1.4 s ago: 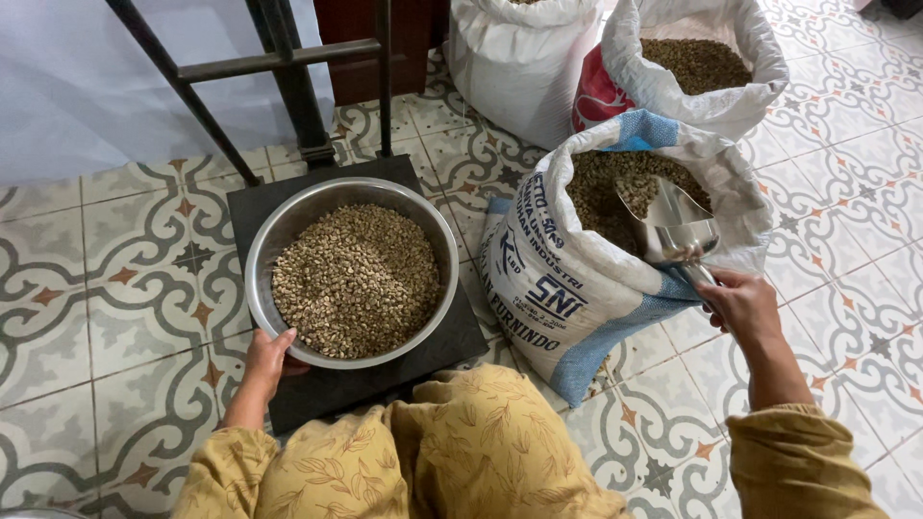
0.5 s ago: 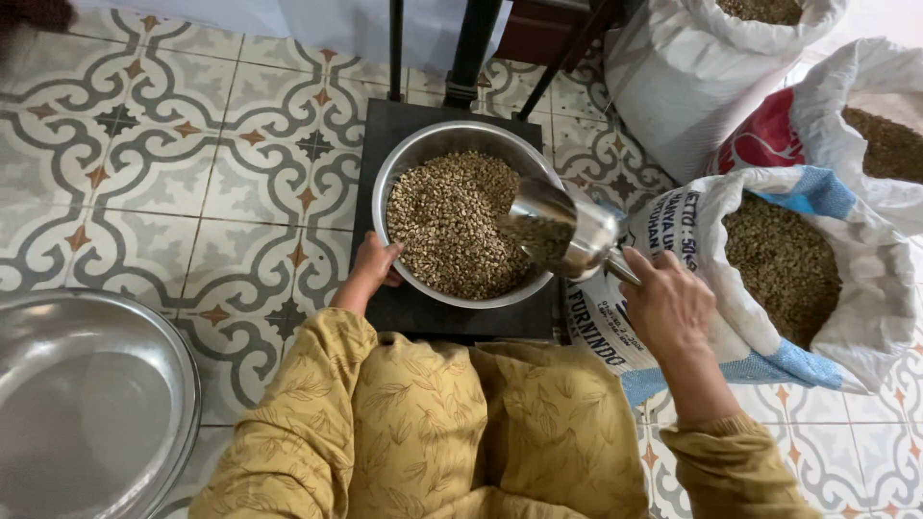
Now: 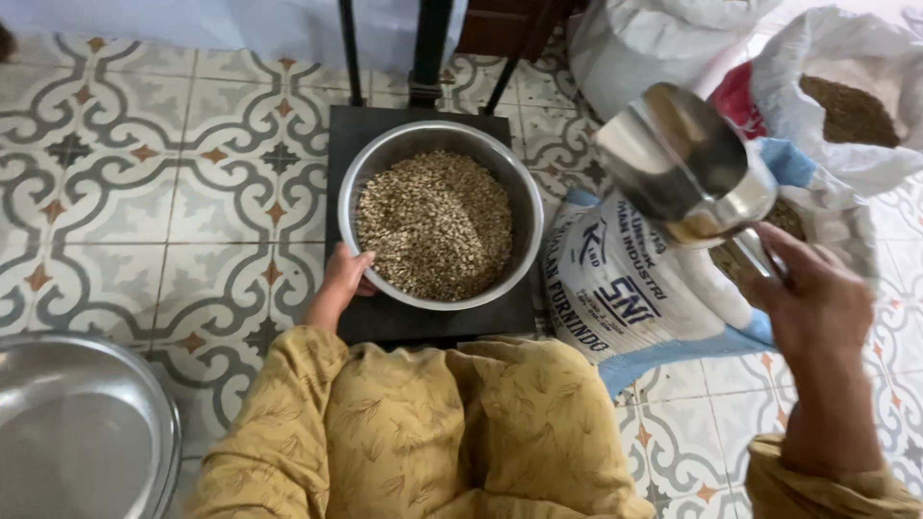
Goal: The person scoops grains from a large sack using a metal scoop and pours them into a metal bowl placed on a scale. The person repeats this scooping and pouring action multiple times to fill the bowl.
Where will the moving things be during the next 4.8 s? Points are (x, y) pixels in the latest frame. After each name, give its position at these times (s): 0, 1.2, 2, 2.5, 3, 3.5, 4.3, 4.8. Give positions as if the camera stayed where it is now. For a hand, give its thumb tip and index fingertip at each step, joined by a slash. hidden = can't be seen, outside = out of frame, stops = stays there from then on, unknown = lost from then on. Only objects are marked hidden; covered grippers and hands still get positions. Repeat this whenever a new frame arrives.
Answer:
metal scoop: (689, 173) (791, 260) (543, 230) (635, 172) (793, 300) (755, 263) (810, 237) (578, 224)
right hand: (742, 275)/(763, 224) (798, 341)/(804, 317) (604, 282)/(606, 255) (708, 239)/(714, 202) (857, 346)/(848, 351) (779, 315)/(782, 303) (831, 339)/(843, 310) (644, 291)/(649, 259)

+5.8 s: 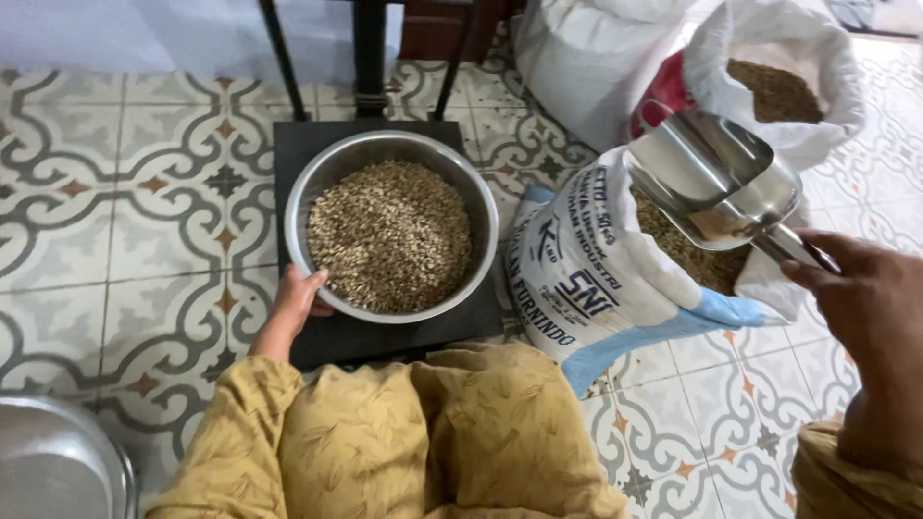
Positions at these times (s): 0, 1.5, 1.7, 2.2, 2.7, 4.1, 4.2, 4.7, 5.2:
metal scoop: (717, 185) (730, 234) (734, 221) (547, 215) (461, 220) (704, 246) (696, 238) (739, 227) (600, 216)
right hand: (785, 263)/(799, 232) (743, 310)/(753, 293) (756, 307)/(762, 283) (614, 278)/(612, 245) (519, 243)/(515, 221) (734, 286)/(734, 282) (722, 283)/(727, 273) (757, 303)/(763, 281) (672, 293)/(669, 259)

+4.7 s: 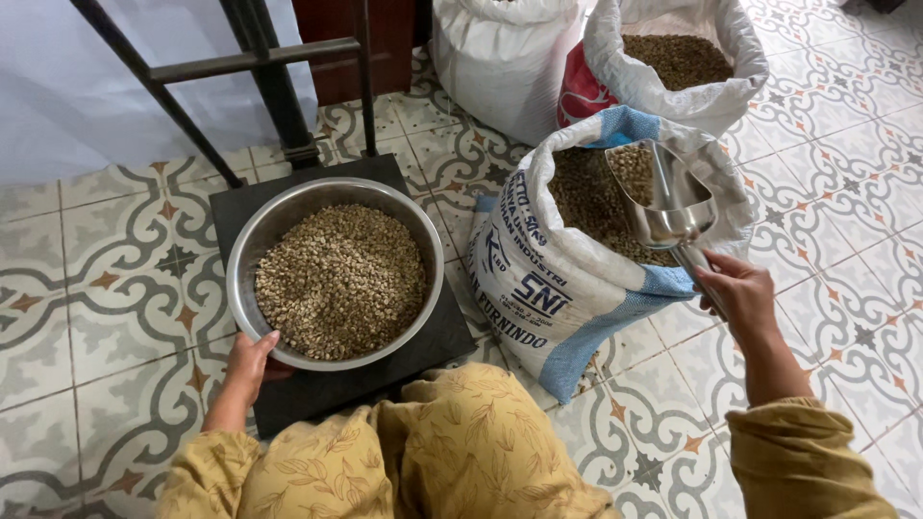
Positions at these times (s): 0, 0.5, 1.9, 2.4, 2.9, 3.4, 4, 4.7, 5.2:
metal scoop: (663, 202) (517, 225) (330, 247) (298, 280) (379, 279) (377, 258) (770, 186) (658, 225) (662, 215)
right hand: (696, 272)/(699, 249) (598, 286)/(591, 253) (379, 254)/(390, 255) (348, 271)/(334, 260) (429, 262)/(415, 255) (441, 258)/(426, 243) (729, 320)/(709, 286) (703, 250)/(702, 274) (683, 275)/(679, 262)

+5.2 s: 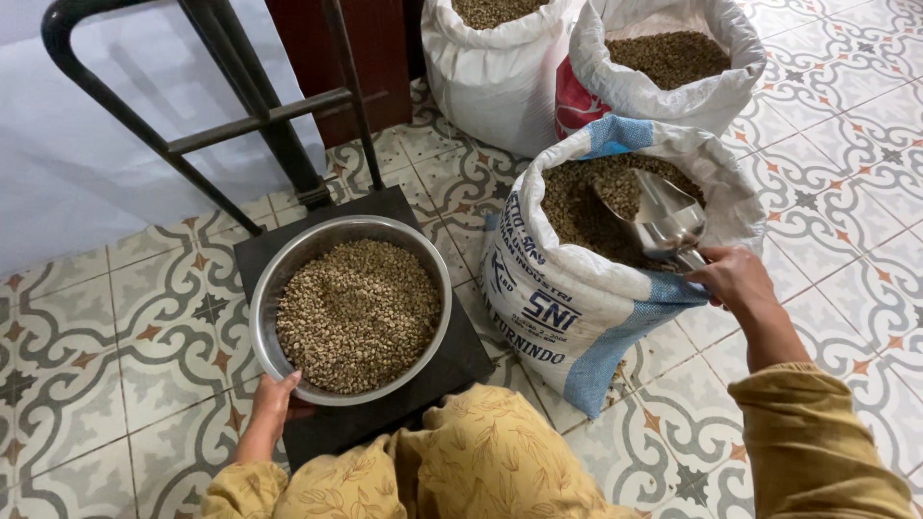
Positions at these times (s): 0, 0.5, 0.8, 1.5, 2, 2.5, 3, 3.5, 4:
metal scoop: (660, 216) (680, 222) (518, 258) (405, 300) (648, 198) (627, 241) (627, 219) (640, 212) (428, 302)
left hand: (300, 370)/(295, 362) (306, 367)/(299, 367) (309, 366)/(297, 369) (312, 365)/(295, 369) (308, 372)/(299, 369) (299, 375)/(292, 375) (305, 376)/(288, 384) (301, 373)/(294, 376) (311, 367)/(303, 372)
right hand: (689, 277)/(684, 263) (698, 310)/(704, 276) (585, 319)/(576, 286) (451, 296)/(459, 279) (714, 259)/(713, 223) (672, 275)/(671, 276) (641, 271)/(654, 251) (687, 294)/(689, 257) (494, 315)/(475, 292)

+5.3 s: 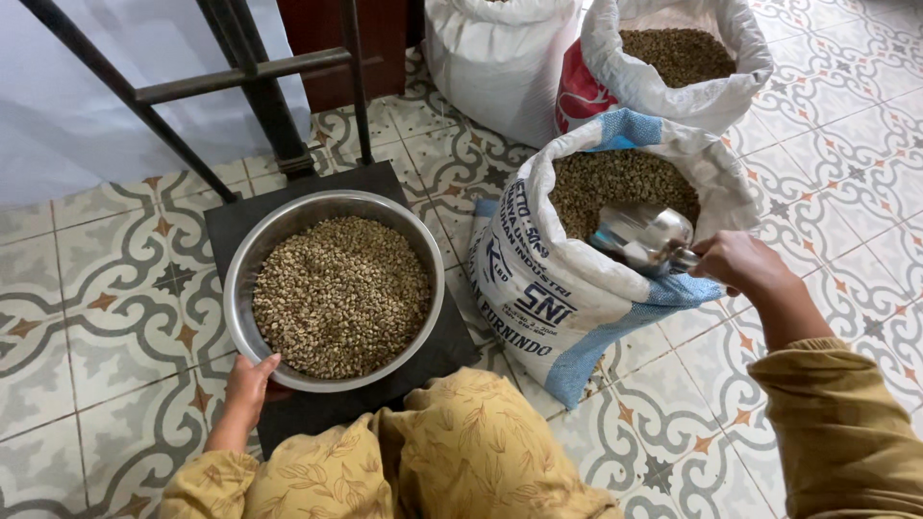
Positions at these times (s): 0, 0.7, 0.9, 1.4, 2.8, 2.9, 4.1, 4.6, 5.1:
metal scoop: (645, 236) (653, 205) (678, 197) (491, 246) (661, 238) (658, 238) (608, 207) (387, 259) (526, 176)
left hand: (277, 353)/(264, 359) (279, 348)/(272, 344) (285, 345)/(277, 345) (290, 342)/(278, 349) stops
right hand: (696, 271)/(689, 264) (685, 272)/(683, 251) (719, 270)/(722, 244) (564, 294)/(554, 256) (718, 270)/(713, 278) (702, 268)/(701, 273) (676, 275)/(675, 233) (453, 270)/(445, 250) (605, 240)/(595, 191)

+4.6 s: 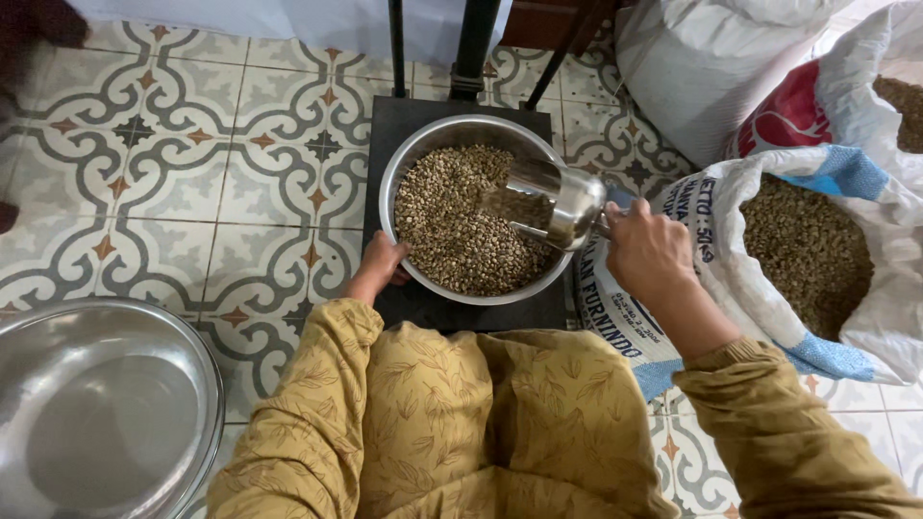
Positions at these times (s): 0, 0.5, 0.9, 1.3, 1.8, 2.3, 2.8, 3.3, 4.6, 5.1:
metal scoop: (554, 203) (757, 176) (854, 307) (806, 281) (829, 271) (848, 234) (586, 197) (610, 164) (821, 255) (875, 244)
left hand: (421, 248)/(400, 244) (406, 245)/(397, 249) stops
right hand: (617, 239)/(612, 217) (821, 270)/(831, 218) (917, 368)/outside (819, 324)/(823, 330) (834, 337)/(833, 319) (879, 333)/(882, 295) (640, 251)/(633, 224) (678, 214)/(666, 183) (803, 318)/(825, 305) (898, 350)/(922, 313)

